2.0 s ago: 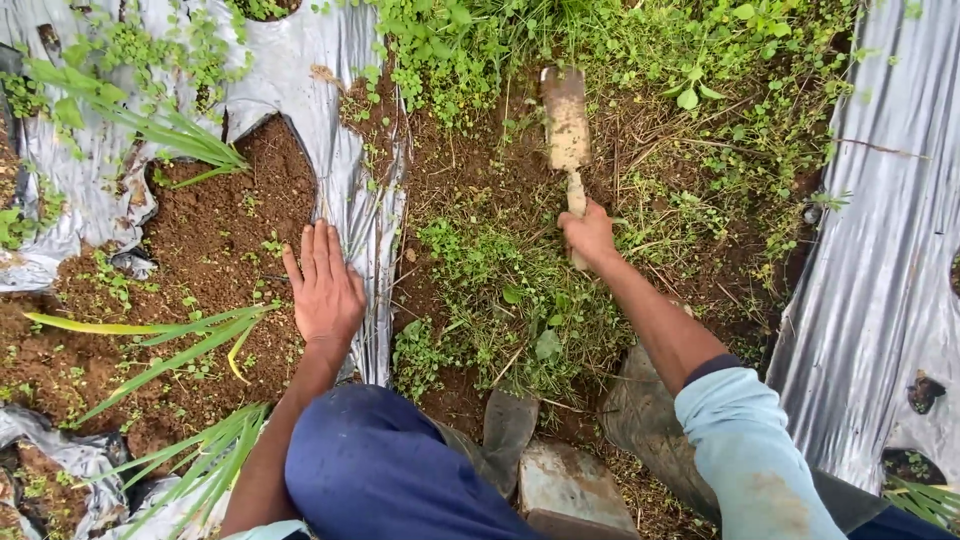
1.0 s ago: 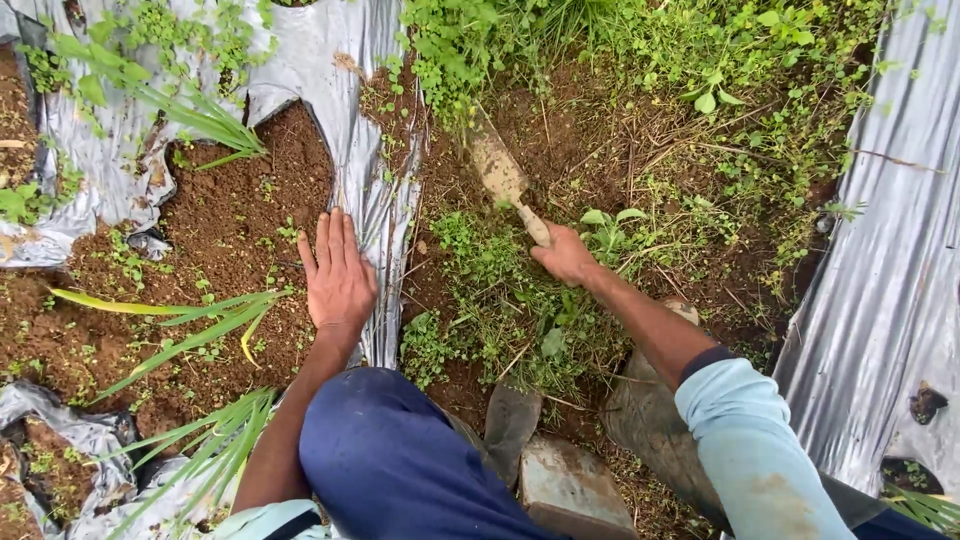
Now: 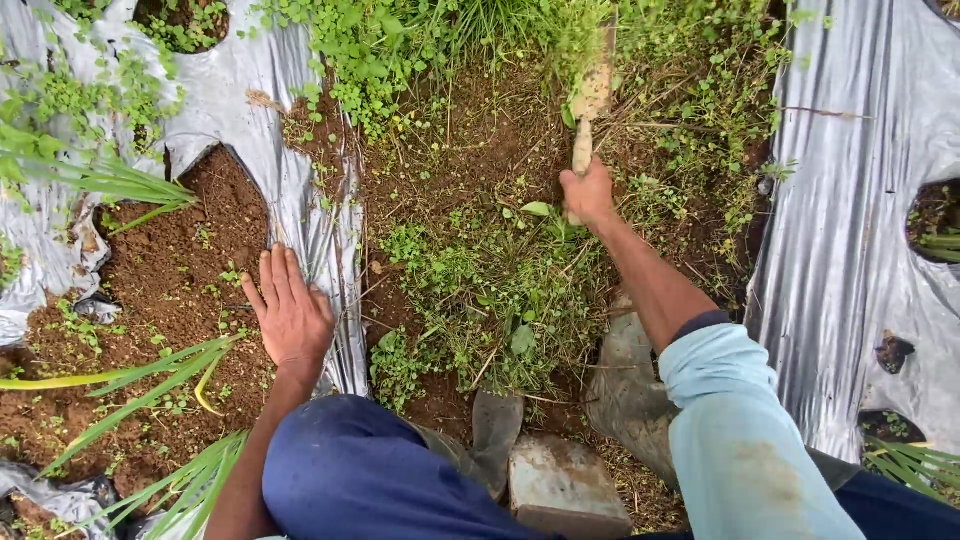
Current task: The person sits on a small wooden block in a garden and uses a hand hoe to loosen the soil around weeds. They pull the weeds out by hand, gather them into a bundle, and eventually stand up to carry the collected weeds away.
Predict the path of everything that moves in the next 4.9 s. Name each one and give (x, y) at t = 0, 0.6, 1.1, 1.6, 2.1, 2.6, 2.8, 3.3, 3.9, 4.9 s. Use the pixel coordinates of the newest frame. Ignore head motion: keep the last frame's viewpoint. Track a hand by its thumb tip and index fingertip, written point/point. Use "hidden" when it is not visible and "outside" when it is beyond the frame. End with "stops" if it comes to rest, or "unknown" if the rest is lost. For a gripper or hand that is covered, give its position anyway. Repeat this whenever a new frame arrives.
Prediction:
hand hoe with wooden handle: (591, 102) (628, 87) (573, 89) (537, 71) (496, 104) (547, 83) (486, 109) (482, 190) (508, 76) (609, 51)
right hand: (561, 178)/(571, 167) (584, 152)/(598, 144) (545, 164)/(564, 148) (518, 139)/(532, 124) (514, 176)/(516, 167) (532, 152)/(538, 142) (491, 158)/(492, 151) (509, 244)/(512, 215) (514, 145)/(518, 136) (563, 121)/(591, 112)

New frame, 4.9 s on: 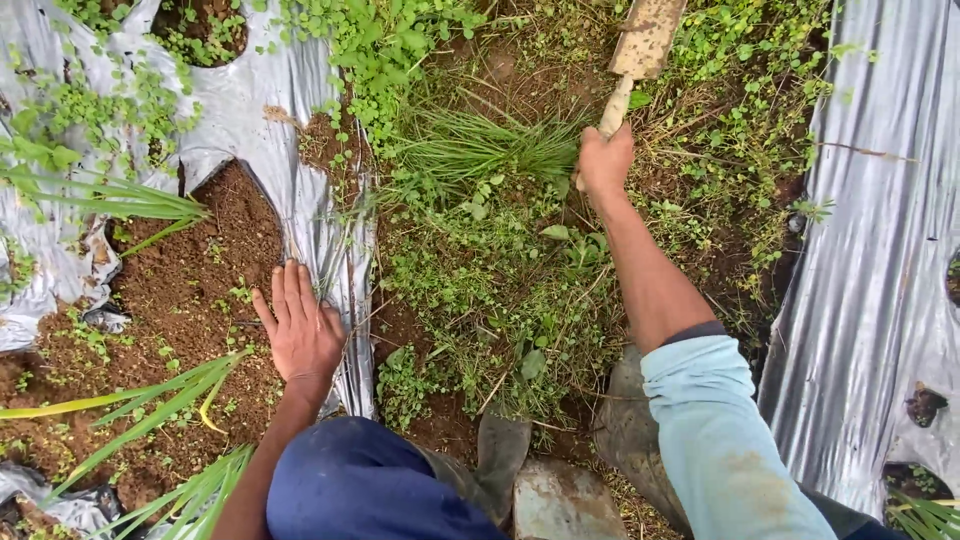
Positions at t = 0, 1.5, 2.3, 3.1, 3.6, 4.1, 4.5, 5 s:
hand hoe with wooden handle: (634, 63) (529, 323) outside outside stops
bundle of green weeds: (495, 278) (495, 278) (495, 278) (537, 307) (536, 257) (557, 327) (582, 300) (542, 305)
left hand: (323, 304)/(300, 265) (327, 298)/(304, 256) (380, 330)/(357, 277) (531, 343)/(487, 301) (513, 390)/(412, 252) (571, 510)/(431, 365) (560, 420)/(427, 323) (512, 358)/(462, 322)
right hand: (584, 136)/(613, 127) (552, 292)/(566, 280) (645, 326)/(674, 306) (552, 334)/(580, 336) (591, 391)/(624, 267) (607, 445)/(699, 318) (695, 358)/(747, 301) (547, 522)/(609, 389)

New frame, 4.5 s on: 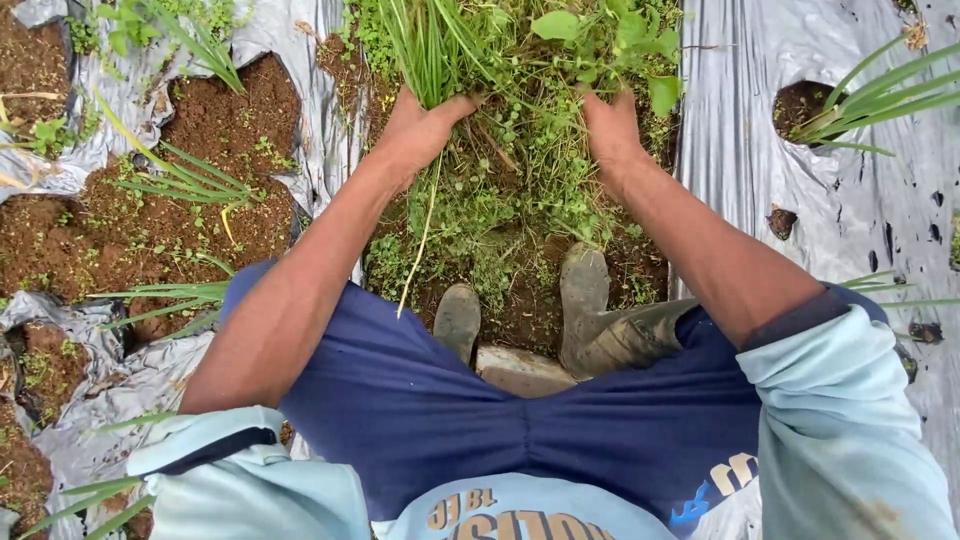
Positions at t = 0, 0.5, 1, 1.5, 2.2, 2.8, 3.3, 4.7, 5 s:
bundle of green weeds: (510, 83) (481, 75) (506, 77) (528, 92) (528, 101) (528, 94) (516, 82) (515, 34) (502, 26)
left hand: (488, 100)/(406, 85) (465, 130)/(428, 72) (516, 113)/(458, 88) (477, 145)/(436, 103) (515, 109)/(456, 87) (521, 97)/(485, 67) (499, 102)/(472, 64) (500, 29)/outside (499, 32)/(447, 3)
right hand: (576, 84)/(615, 76) (476, 126)/(517, 78) (517, 97)/(575, 75) (567, 100)/(595, 58) (538, 102)/(562, 86) (517, 101)/(572, 69) (534, 91)/(548, 45) (542, 33)/(546, 33) (509, 26)/(553, 5)

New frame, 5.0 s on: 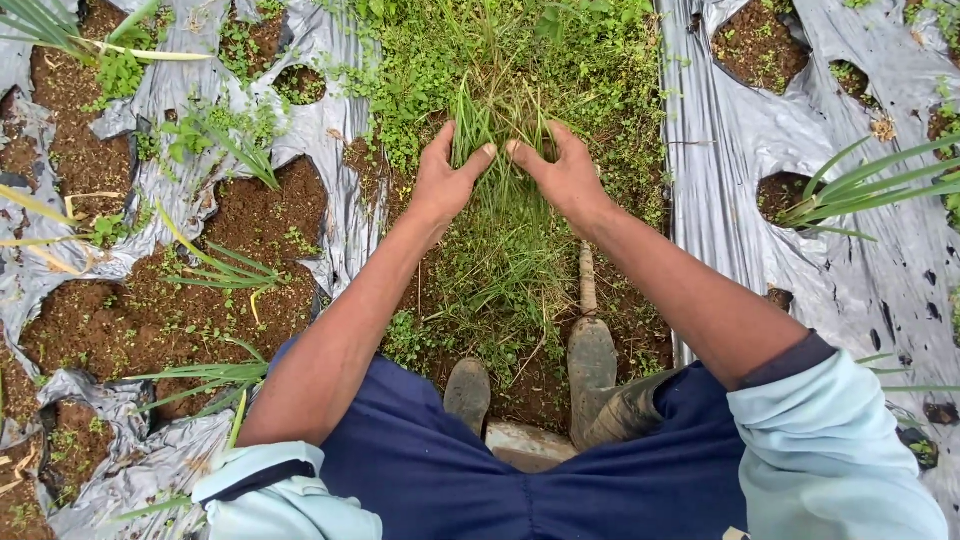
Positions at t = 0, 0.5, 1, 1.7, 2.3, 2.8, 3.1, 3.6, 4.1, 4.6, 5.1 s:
bundle of green weeds: (502, 135) (502, 140) (509, 154) (501, 244) (490, 256) (490, 256) (501, 239) (499, 247) (483, 262) (496, 257) (487, 256)
left hand: (497, 149)/(454, 124) (461, 149)/(425, 123) (461, 145)/(428, 124) (498, 262)/(439, 247) (481, 285)/(437, 306) (494, 277)/(464, 304) (494, 261)/(456, 271) (476, 278)/(447, 263) (449, 284)/(420, 273) (461, 284)/(436, 272) (454, 282)/(426, 273)
right hand: (505, 147)/(544, 125) (553, 164)/(578, 124) (553, 158)/(577, 113) (511, 270)/(550, 228) (502, 258)/(522, 204) (493, 275)/(519, 266) (508, 267)/(530, 254) (514, 283)/(543, 260) (506, 293)/(534, 259) (518, 286)/(548, 258) (509, 284)/(539, 254)

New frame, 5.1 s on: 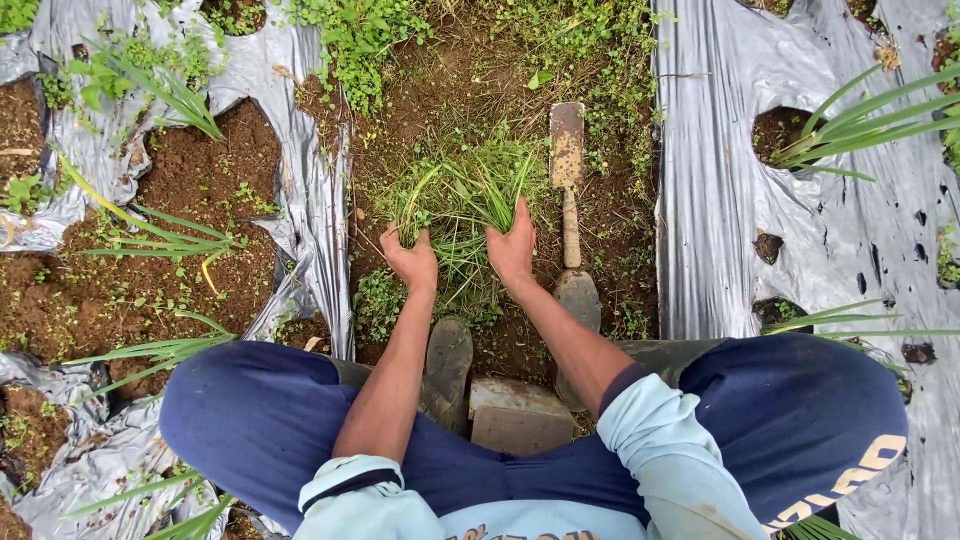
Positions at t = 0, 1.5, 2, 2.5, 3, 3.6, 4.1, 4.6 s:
bundle of green weeds: (462, 202) (466, 202) (468, 194) (464, 160) (503, 105) outside hidden hidden
left hand: (428, 231)/(397, 223) (464, 209)/(419, 213) (468, 203)/(428, 214) (476, 155)/(430, 181) (524, 86)/(441, 92) outside unknown
right hand: (486, 231)/(518, 198) (470, 182)/(502, 197) (469, 183)/(503, 198) (490, 138)/(495, 162) (544, 133)/(526, 141) outside/(818, 80) unknown

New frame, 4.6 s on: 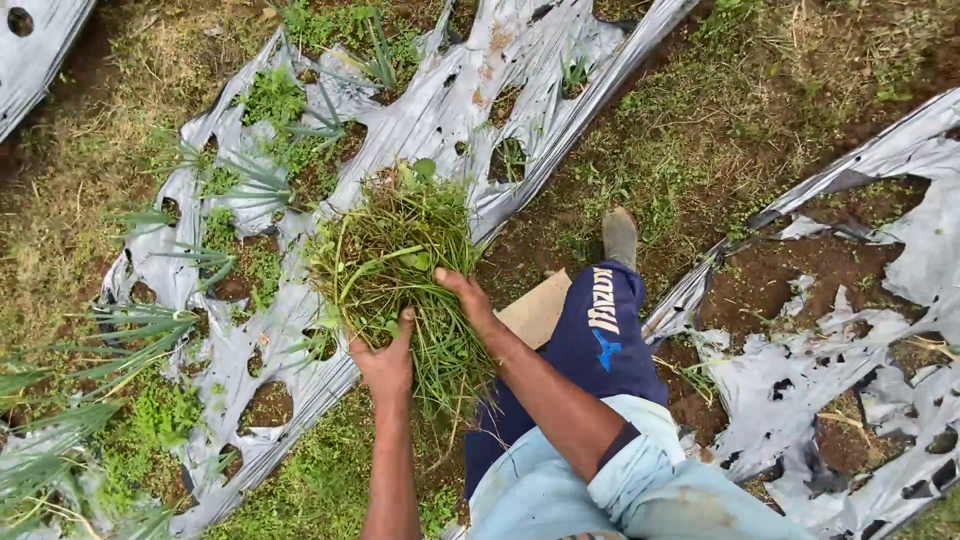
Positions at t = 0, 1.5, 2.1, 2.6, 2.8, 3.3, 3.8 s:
bundle of green weeds: (402, 270) outside outside outside outside outside outside
left hand: (403, 313)/(360, 334) outside outside outside outside outside outside
right hand: (446, 267)/(443, 270) outside/(875, 40) outside outside outside outside outside

